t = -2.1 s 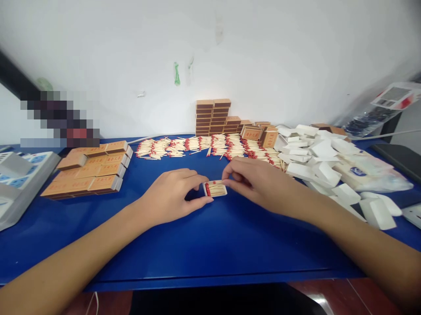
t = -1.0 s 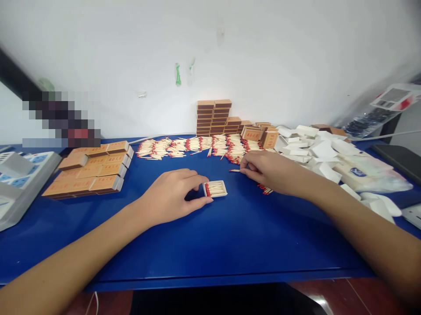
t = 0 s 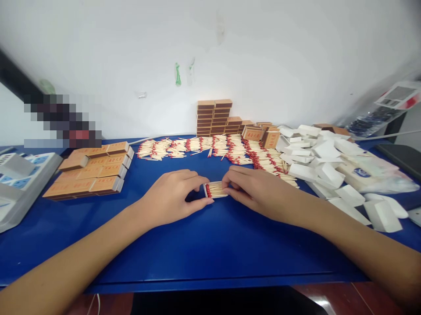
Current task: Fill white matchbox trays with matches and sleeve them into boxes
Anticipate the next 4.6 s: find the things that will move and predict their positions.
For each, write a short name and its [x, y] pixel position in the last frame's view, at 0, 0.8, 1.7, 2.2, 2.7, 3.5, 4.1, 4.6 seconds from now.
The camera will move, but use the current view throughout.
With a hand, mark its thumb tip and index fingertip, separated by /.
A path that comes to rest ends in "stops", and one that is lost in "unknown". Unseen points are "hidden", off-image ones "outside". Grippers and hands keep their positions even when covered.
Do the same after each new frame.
small bunch of red-tipped matches: hidden hidden [236, 168] [215, 186] hidden hidden hidden hidden
small bunch of red-tipped matches: hidden hidden hidden hidden hidden hidden [239, 168] [223, 177]
right hand: [228, 187]/[230, 192] [247, 165]/[249, 169] [238, 167]/[241, 171] [222, 187]/[222, 190] [250, 163]/[252, 167] [246, 163]/[251, 168] [244, 169]/[250, 171] [229, 177]/[232, 180]

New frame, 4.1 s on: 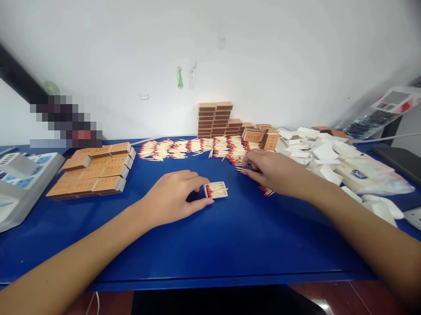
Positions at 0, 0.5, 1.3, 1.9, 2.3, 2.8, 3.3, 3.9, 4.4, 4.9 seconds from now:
small bunch of red-tipped matches: [239, 169] [224, 178] [219, 189] hidden hidden hidden hidden hidden hidden hidden
small bunch of red-tipped matches: hidden hidden hidden hidden [241, 161] [217, 185] hidden hidden hidden hidden
small bunch of red-tipped matches: hidden hidden hidden hidden hidden hidden hidden [232, 173] [234, 175] [218, 185]
right hand: [244, 170]/[250, 172] [230, 177]/[232, 180] [227, 188]/[229, 192] [250, 162]/[251, 164] [245, 162]/[248, 166] [224, 184]/[223, 184] [246, 166]/[251, 170] [239, 172]/[244, 177] [242, 176]/[247, 178] [226, 184]/[229, 187]

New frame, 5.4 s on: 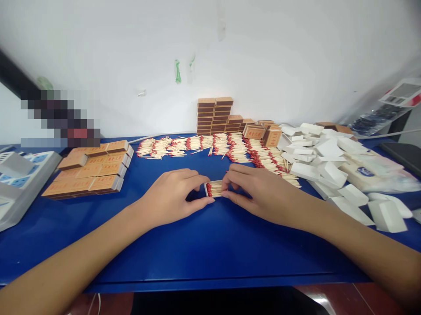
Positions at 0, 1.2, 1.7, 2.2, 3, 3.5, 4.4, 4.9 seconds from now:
white matchbox tray: [216, 189] [218, 193] [218, 193] [220, 192] [219, 192] [217, 192] [208, 185] [208, 187]
orange matchbox sleeve: hidden hidden hidden hidden hidden [278, 130] [235, 187] [237, 190]
left hand: [211, 200]/[211, 186] [212, 203]/[210, 190] [213, 203]/[212, 188] [212, 199]/[212, 194] [215, 206]/[211, 182] [212, 202]/[207, 191] [200, 192]/[198, 182] [200, 194]/[200, 182]
right hand: [225, 191]/[227, 194] [226, 185]/[226, 186] [224, 186]/[226, 189] [223, 185]/[224, 185] [265, 142]/[269, 146] [265, 135]/[284, 139] [241, 189]/[229, 170] [241, 201]/[231, 169]

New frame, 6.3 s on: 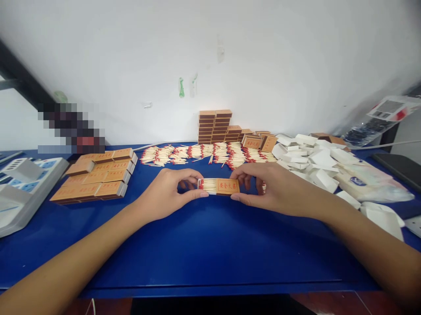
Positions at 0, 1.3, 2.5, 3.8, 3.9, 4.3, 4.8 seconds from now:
orange matchbox sleeve: [228, 186] [181, 165] [98, 158] [101, 162] stops
white matchbox tray: hidden hidden hidden hidden [261, 164] [221, 194] [221, 194]
left hand: [209, 193]/[205, 183] [179, 175]/[173, 164] [125, 149]/[120, 146] [206, 190]/[206, 189] [209, 194]/[209, 183] [213, 205]/[213, 189] [213, 203]/[212, 191]
right hand: [234, 195]/[234, 186] [232, 184]/[227, 176] [236, 181]/[232, 184] unknown

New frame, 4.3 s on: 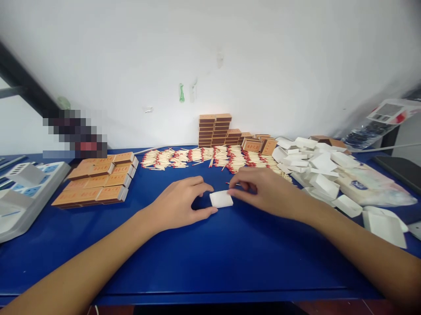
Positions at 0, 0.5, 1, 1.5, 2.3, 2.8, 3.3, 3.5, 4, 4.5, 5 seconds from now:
small bunch of red-tipped matches: hidden hidden [232, 182] [230, 183] [222, 198] [223, 205] [223, 205] [223, 205] hidden hidden hidden
small bunch of red-tipped matches: hidden hidden hidden hidden hidden hidden [237, 176] [237, 178] [223, 195] [223, 201] hidden
right hand: [231, 191]/[234, 193] [249, 176]/[254, 181] [238, 181]/[240, 187] [235, 185]/[238, 189] [230, 195]/[231, 199] [237, 179]/[238, 181] [243, 175]/[247, 179] [242, 174]/[245, 177] [231, 192]/[231, 195] stops

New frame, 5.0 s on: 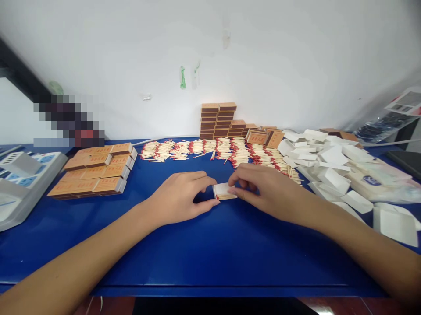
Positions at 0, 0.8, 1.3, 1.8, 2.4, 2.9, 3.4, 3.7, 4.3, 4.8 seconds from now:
small bunch of red-tipped matches: hidden [239, 171] [234, 175] [222, 192] hidden hidden hidden hidden hidden hidden
small bunch of red-tipped matches: hidden hidden hidden hidden hidden [237, 172] [236, 174] [230, 177] [220, 191] hidden
right hand: [232, 187]/[232, 190] [244, 171]/[247, 174] [241, 175]/[243, 178] [229, 188]/[231, 192] [246, 169]/[245, 171] [242, 172]/[237, 173] [243, 171]/[246, 176] [236, 176]/[237, 179] [228, 188]/[228, 192] [245, 168]/[242, 170]

